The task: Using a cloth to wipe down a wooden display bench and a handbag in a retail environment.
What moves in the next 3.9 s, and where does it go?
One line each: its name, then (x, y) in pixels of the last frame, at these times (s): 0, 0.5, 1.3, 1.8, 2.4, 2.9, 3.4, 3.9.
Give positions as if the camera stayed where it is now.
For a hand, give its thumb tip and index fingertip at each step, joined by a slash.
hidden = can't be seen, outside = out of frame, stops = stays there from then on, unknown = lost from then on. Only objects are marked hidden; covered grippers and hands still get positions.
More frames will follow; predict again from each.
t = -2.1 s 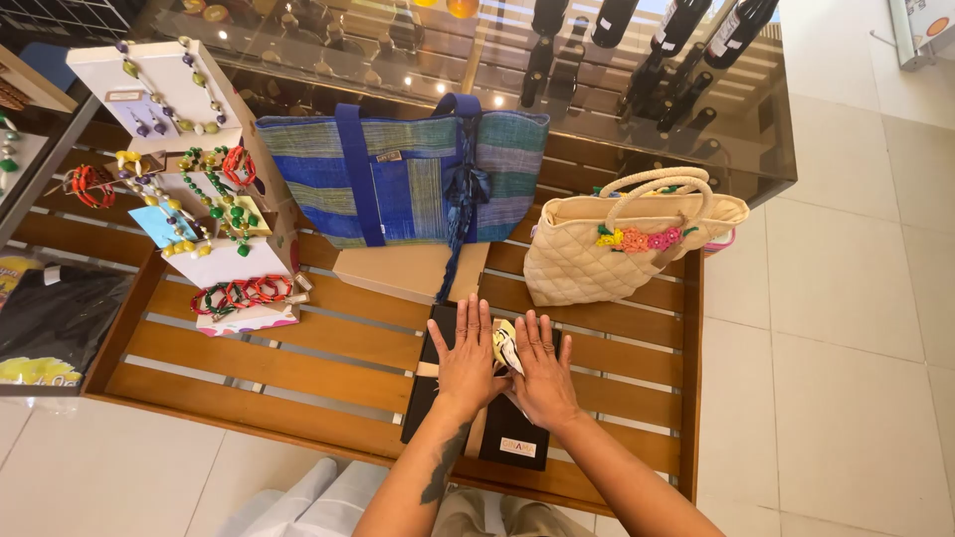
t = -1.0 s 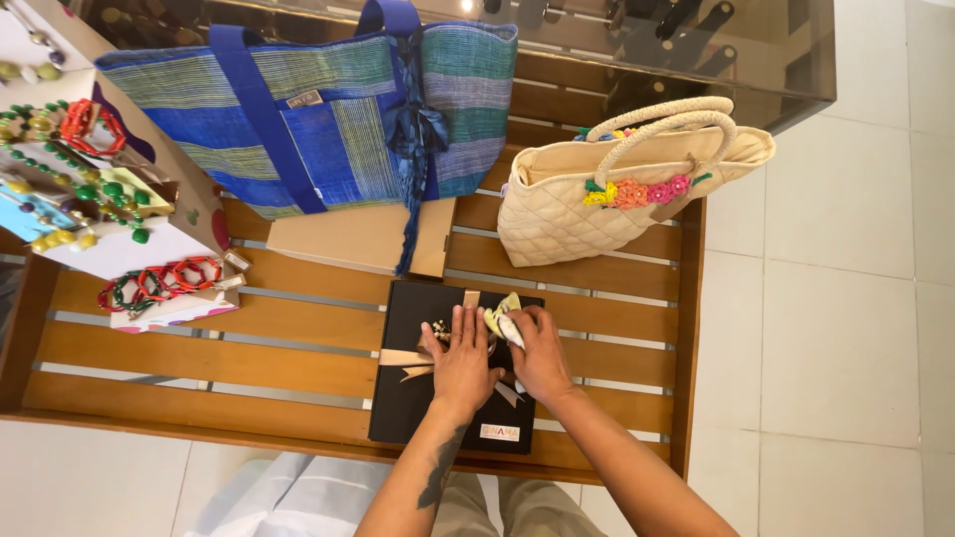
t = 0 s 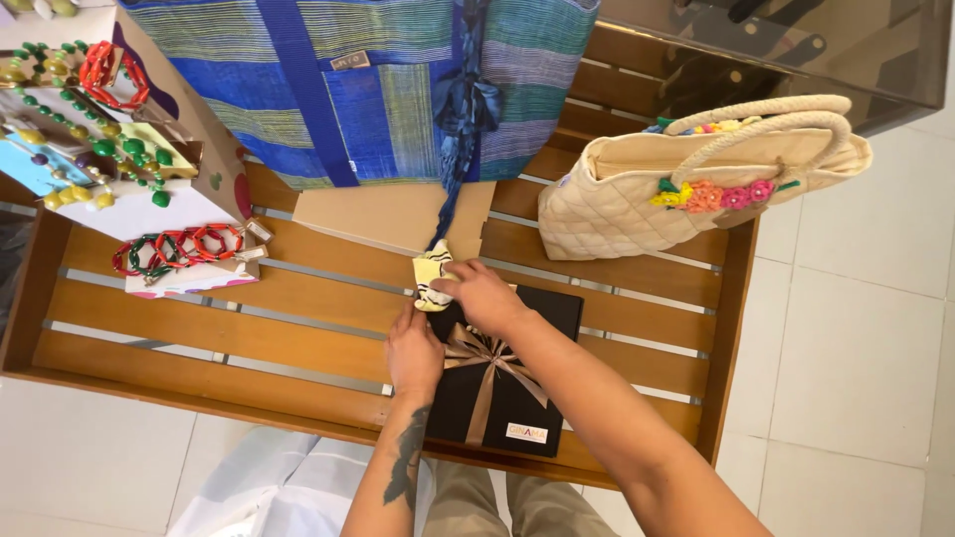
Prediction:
yellow patterned cloth: (433, 279) (545, 280) (462, 419) (565, 307) (614, 285) (680, 284) (686, 267) (713, 297)
left hand: (427, 326)/(421, 309) (419, 331)/(409, 302) (416, 358)/(393, 333) (522, 339)/(516, 304) (573, 335)/(575, 298) (613, 318)/(625, 283) (636, 308)/(648, 278) (650, 315)/(662, 286)
right hand: (461, 295)/(428, 279) (556, 311)/(544, 283) (491, 453)/(467, 441) (575, 342)/(567, 312) (616, 315)/(613, 288) (645, 310)/(651, 276) (659, 289)/(672, 259) (678, 326)/(697, 295)

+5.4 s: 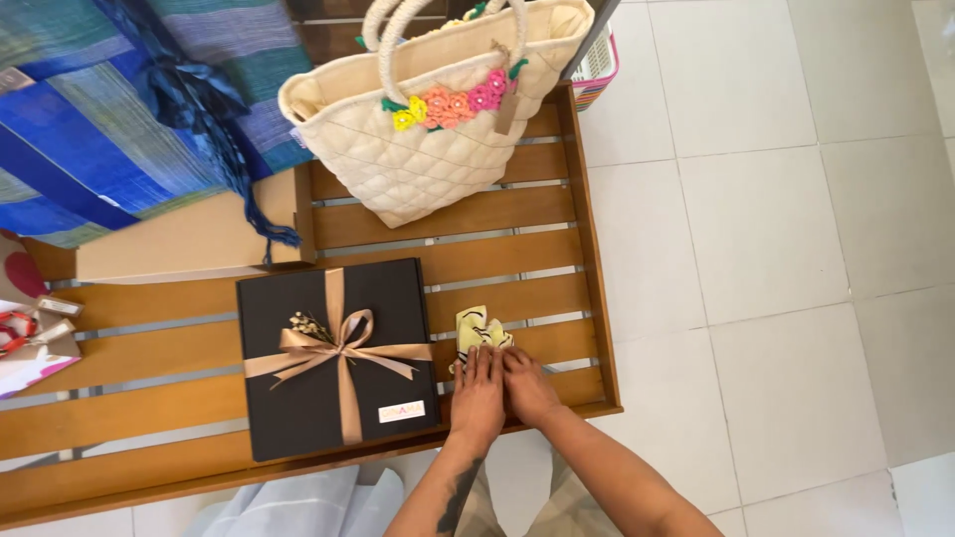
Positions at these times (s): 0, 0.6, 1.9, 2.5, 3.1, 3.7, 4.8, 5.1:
yellow patterned cloth: (479, 334) (504, 351) (459, 274) (429, 249) (533, 314) (533, 251) outside outside
cream woven handbag with flowers: (433, 127) (433, 127) (433, 127) (433, 127) (433, 127) (433, 127) (475, 71) (481, 77)
left hand: (491, 393)/(493, 349) (520, 397)/(502, 361) (495, 321)/(461, 300) (469, 284)/(438, 264) (572, 349)/(548, 336) (580, 328)/(547, 327) outside (493, 3)/(470, 2)
right hand: (504, 385)/(493, 357) (557, 380)/(519, 369) (501, 295)/(466, 288) (477, 251)/(440, 253) (578, 314)/(547, 324) (562, 247)/(540, 252) outside outside

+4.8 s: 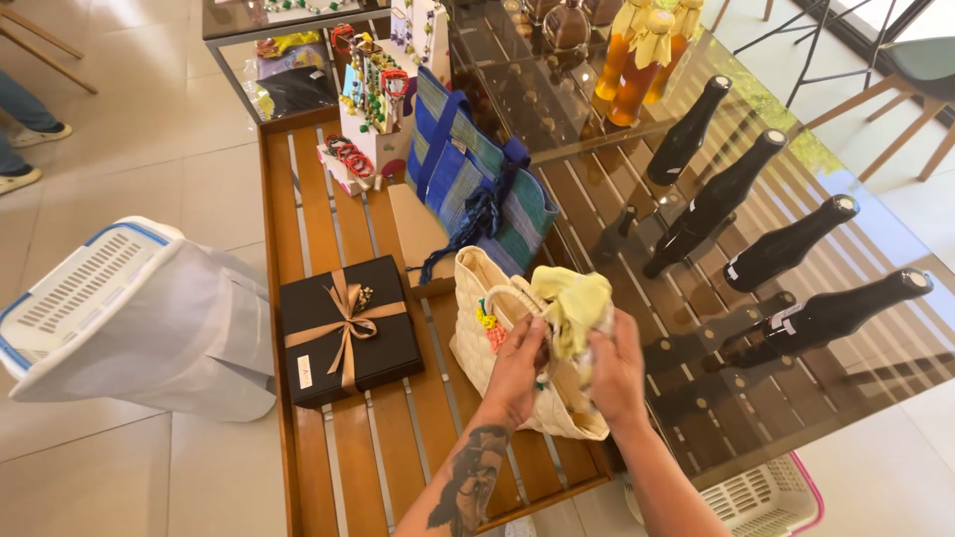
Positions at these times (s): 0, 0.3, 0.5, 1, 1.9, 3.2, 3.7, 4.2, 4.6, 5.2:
yellow patterned cloth: (573, 306) (530, 324) (543, 290) (471, 297) (539, 322) (501, 277) (447, 280) (420, 326) (477, 298) (505, 310)
cream woven handbag with flowers: (515, 351) (502, 352) (486, 371) (470, 374) (480, 343) (470, 365) (478, 364) (483, 342) (488, 361) (516, 340)
left hand: (535, 323)/(549, 314) (495, 324)/(503, 315) (466, 338)/(476, 327) (461, 344)/(462, 328) (419, 309)/(437, 305) (377, 357)/(398, 347) (395, 348)/(413, 342) (409, 330)/(431, 327) (454, 302)/(483, 289) (480, 317)/(448, 256)
right hand: (593, 331)/(595, 307) (538, 335)/(544, 315) (547, 306)/(547, 282) (500, 313)/(484, 285) (533, 338)/(538, 317) (512, 300)/(510, 278) (475, 317)/(457, 288) (452, 362)/(437, 329) (481, 349)/(485, 304) (517, 335)/(502, 288)

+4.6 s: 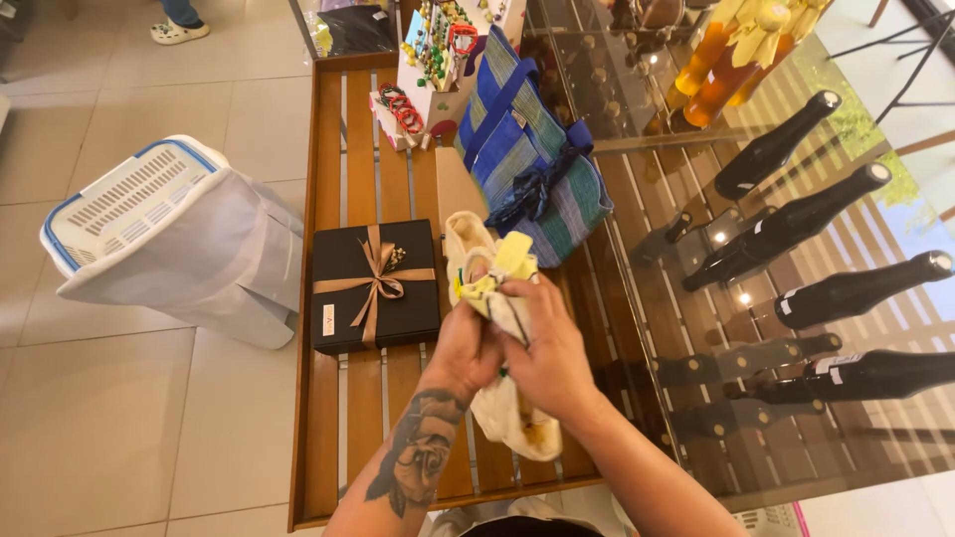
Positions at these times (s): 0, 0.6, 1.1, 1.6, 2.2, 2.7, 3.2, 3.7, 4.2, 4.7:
yellow patterned cloth: (501, 279) (528, 296) (487, 308) (521, 283) (465, 305) (473, 296) (477, 306) (517, 279) (525, 298) (583, 256)
cream woven handbag with flowers: (500, 340) (528, 329) (472, 381) (468, 363) (473, 359) (468, 373) (468, 360) (439, 376) (448, 368) (456, 351)
left hand: (478, 278)/(509, 270) (501, 298)/(481, 232) (462, 317)/(445, 280) (446, 317)/(433, 284) (448, 320)/(438, 291) (443, 325)/(433, 294) (448, 333)/(438, 302) (422, 332)/(412, 291) (420, 329)/(407, 290) (397, 333)/(384, 296)
right hand: (496, 329)/(509, 286) (534, 323)/(529, 273) (524, 347)/(483, 304) (542, 318)/(518, 262) (498, 343)/(456, 299) (504, 329)/(470, 289) (494, 336)/(462, 277) (506, 317)/(496, 254) (529, 326)/(508, 276) (586, 271)/(570, 229)

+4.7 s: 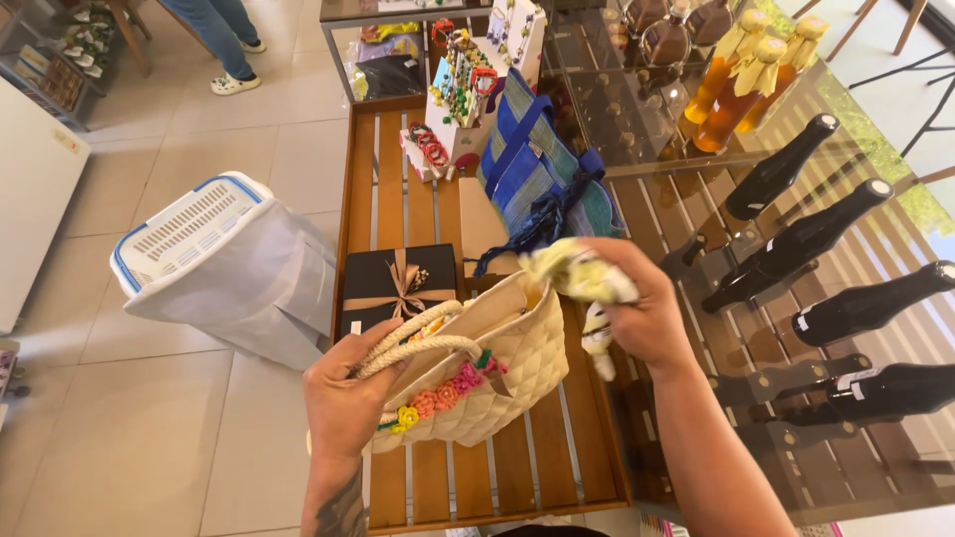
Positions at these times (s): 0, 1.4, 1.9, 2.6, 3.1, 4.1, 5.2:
yellow patterned cloth: (582, 283) (457, 328) (465, 345) (434, 455) (501, 433) (495, 330) (525, 336)
cream woven handbag with flowers: (463, 373) (483, 359) (459, 404) (474, 363) (459, 361) (455, 394) (460, 405)
left hand: (408, 355)/(396, 321) (422, 342)/(412, 312) (438, 387)/(413, 329) (434, 338)/(423, 327) (406, 333)/(400, 322) (412, 367)/(406, 348) (419, 387)/(411, 352)
right hand: (585, 297)/(567, 258) (485, 363)/(453, 319) (489, 368)/(441, 320) (460, 471)/(434, 448) (525, 452)/(490, 433) (494, 354)/(462, 293) (528, 348)/(510, 319)

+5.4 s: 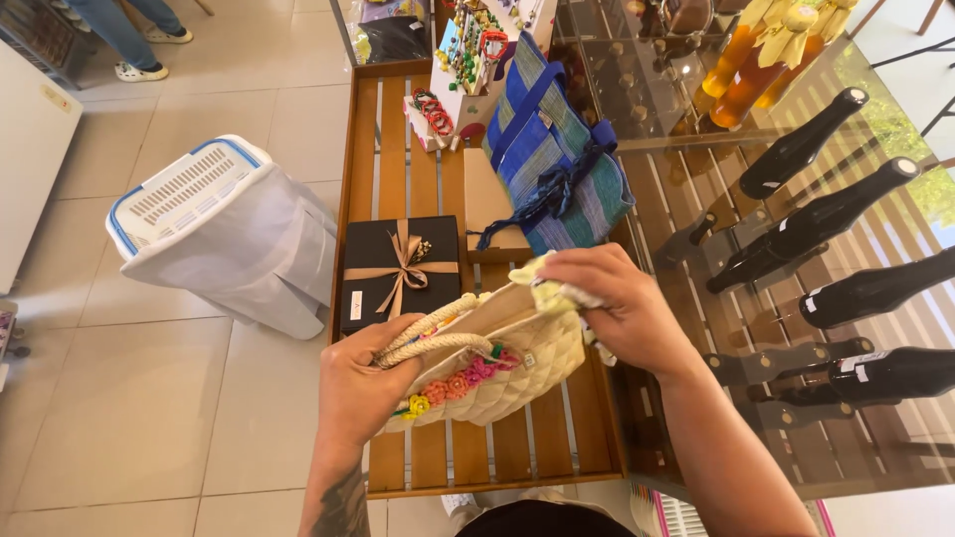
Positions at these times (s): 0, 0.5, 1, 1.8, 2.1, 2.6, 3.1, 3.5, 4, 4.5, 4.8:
yellow patterned cloth: (557, 289) (569, 293) (524, 315) (570, 299) (595, 301) (536, 349) (580, 360) (517, 425) (525, 310) (498, 280) (497, 253)
cream woven handbag with flowers: (477, 361) (482, 360) (457, 361) (476, 336) (476, 337) (497, 389) (518, 335) (469, 349) (462, 334) (464, 361) (456, 360)
left hand: (419, 352)/(420, 314) (394, 356)/(393, 322) (484, 339)/(479, 294) (426, 325)/(413, 308) (419, 325)/(406, 307) (472, 353)/(483, 325) (420, 280)/(414, 273) (412, 254)/(427, 246) (417, 290)/(433, 285) (435, 306)/(447, 292) (439, 310)/(446, 297)
right hand: (582, 304)/(544, 278) (543, 321)/(539, 282) (517, 331)/(504, 297) (561, 312)/(554, 288) (581, 288)/(585, 269) (515, 379)/(496, 332) (557, 350)/(561, 311) (493, 438)/(502, 375) (536, 304)/(531, 239) (476, 294)/(497, 244) (496, 289)/(492, 249)

